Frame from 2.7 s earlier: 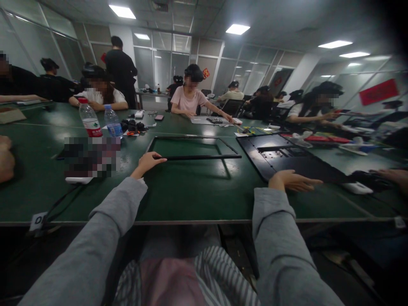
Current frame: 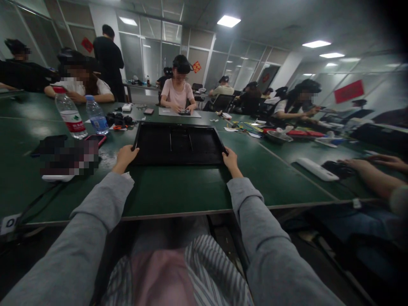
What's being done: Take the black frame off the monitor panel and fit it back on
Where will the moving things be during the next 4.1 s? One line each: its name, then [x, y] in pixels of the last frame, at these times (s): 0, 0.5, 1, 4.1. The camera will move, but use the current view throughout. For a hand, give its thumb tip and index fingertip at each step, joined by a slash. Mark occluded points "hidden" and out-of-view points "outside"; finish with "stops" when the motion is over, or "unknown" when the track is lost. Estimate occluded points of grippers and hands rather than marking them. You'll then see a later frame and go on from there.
black monitor back panel: [180, 145] [179, 146] [182, 149] [265, 151]

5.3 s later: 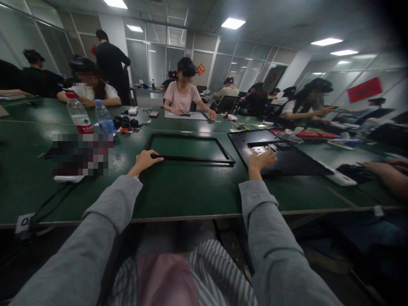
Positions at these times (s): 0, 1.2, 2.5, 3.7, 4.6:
black rectangular monitor frame: [189, 149] [192, 129] [189, 144] [186, 147] hidden
black monitor back panel: [274, 153] [200, 147] [190, 145] [186, 148] hidden
left hand: [164, 158]/[158, 156] [157, 149]/[152, 148] unknown
right hand: [257, 153]/[268, 146] [233, 148]/[239, 143] [231, 156]/[231, 150] [227, 154]/[228, 147] unknown

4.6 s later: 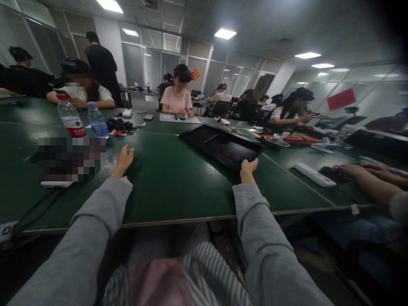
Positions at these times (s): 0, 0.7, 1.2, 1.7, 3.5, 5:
black rectangular monitor frame: hidden hidden [234, 133] [185, 138] [182, 154] [183, 134]
left hand: [133, 149]/[130, 145] [134, 150]/[130, 145] [134, 150]/[130, 144] [138, 145]/[136, 143] [158, 164]/[151, 162] [153, 153]/[147, 154]

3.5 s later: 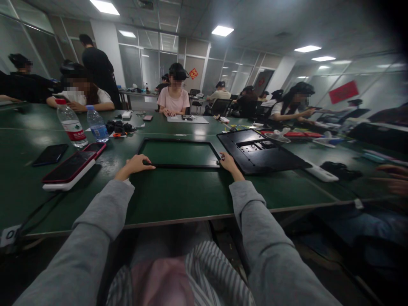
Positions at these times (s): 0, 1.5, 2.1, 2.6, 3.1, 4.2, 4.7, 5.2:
black rectangular monitor frame: [181, 154] [182, 135] [174, 119] [186, 128] [187, 143] [188, 149] [187, 147] [184, 150]
black monitor back panel: [260, 150] [259, 151] [238, 147] [192, 148] [189, 148] [188, 150] [187, 148] [184, 150]
left hand: [158, 165]/[150, 164] [152, 154]/[147, 155] [147, 148]/[142, 150] [150, 153]/[144, 153] [158, 156]/[155, 153] [149, 151]/[146, 148] [146, 157]/[145, 149] [143, 153]/[140, 152]
right hand: [220, 161]/[218, 154] [271, 173]/[292, 175] [249, 160]/[262, 159] [233, 149]/[234, 148] [226, 151]/[226, 147] [229, 157]/[228, 152] [227, 156]/[226, 150] [226, 157]/[224, 150]

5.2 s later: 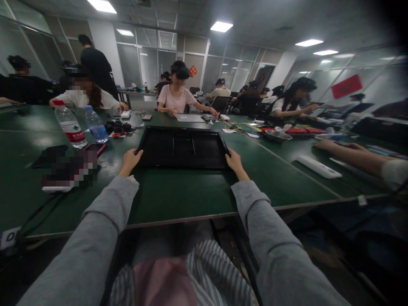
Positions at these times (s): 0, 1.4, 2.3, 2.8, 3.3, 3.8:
black rectangular monitor frame: [184, 148] [186, 148] [223, 136] [247, 128] [191, 135] [180, 150]
black monitor back panel: [184, 149] [186, 149] [233, 149] [267, 150] stops
left hand: [143, 152]/[140, 152] [134, 149]/[131, 146] [131, 152]/[129, 147] [132, 151]/[128, 145] [140, 148]/[132, 141] [138, 154]/[138, 153]

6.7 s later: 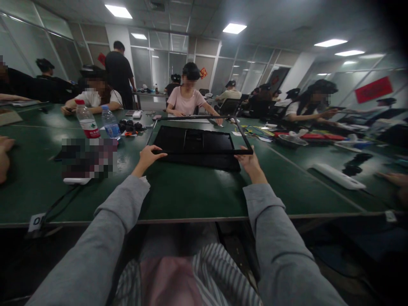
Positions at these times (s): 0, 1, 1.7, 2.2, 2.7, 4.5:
black rectangular monitor frame: [198, 135] [195, 145] [193, 146] [193, 147] [194, 151] [282, 151]
black monitor back panel: [195, 148] [195, 148] [193, 147] [193, 148] [194, 151] [278, 154]
left hand: [166, 154]/[161, 152] [167, 159]/[164, 157] [161, 150]/[155, 144] [151, 153]/[150, 148] [152, 153]/[149, 153] [151, 155]/[150, 156]

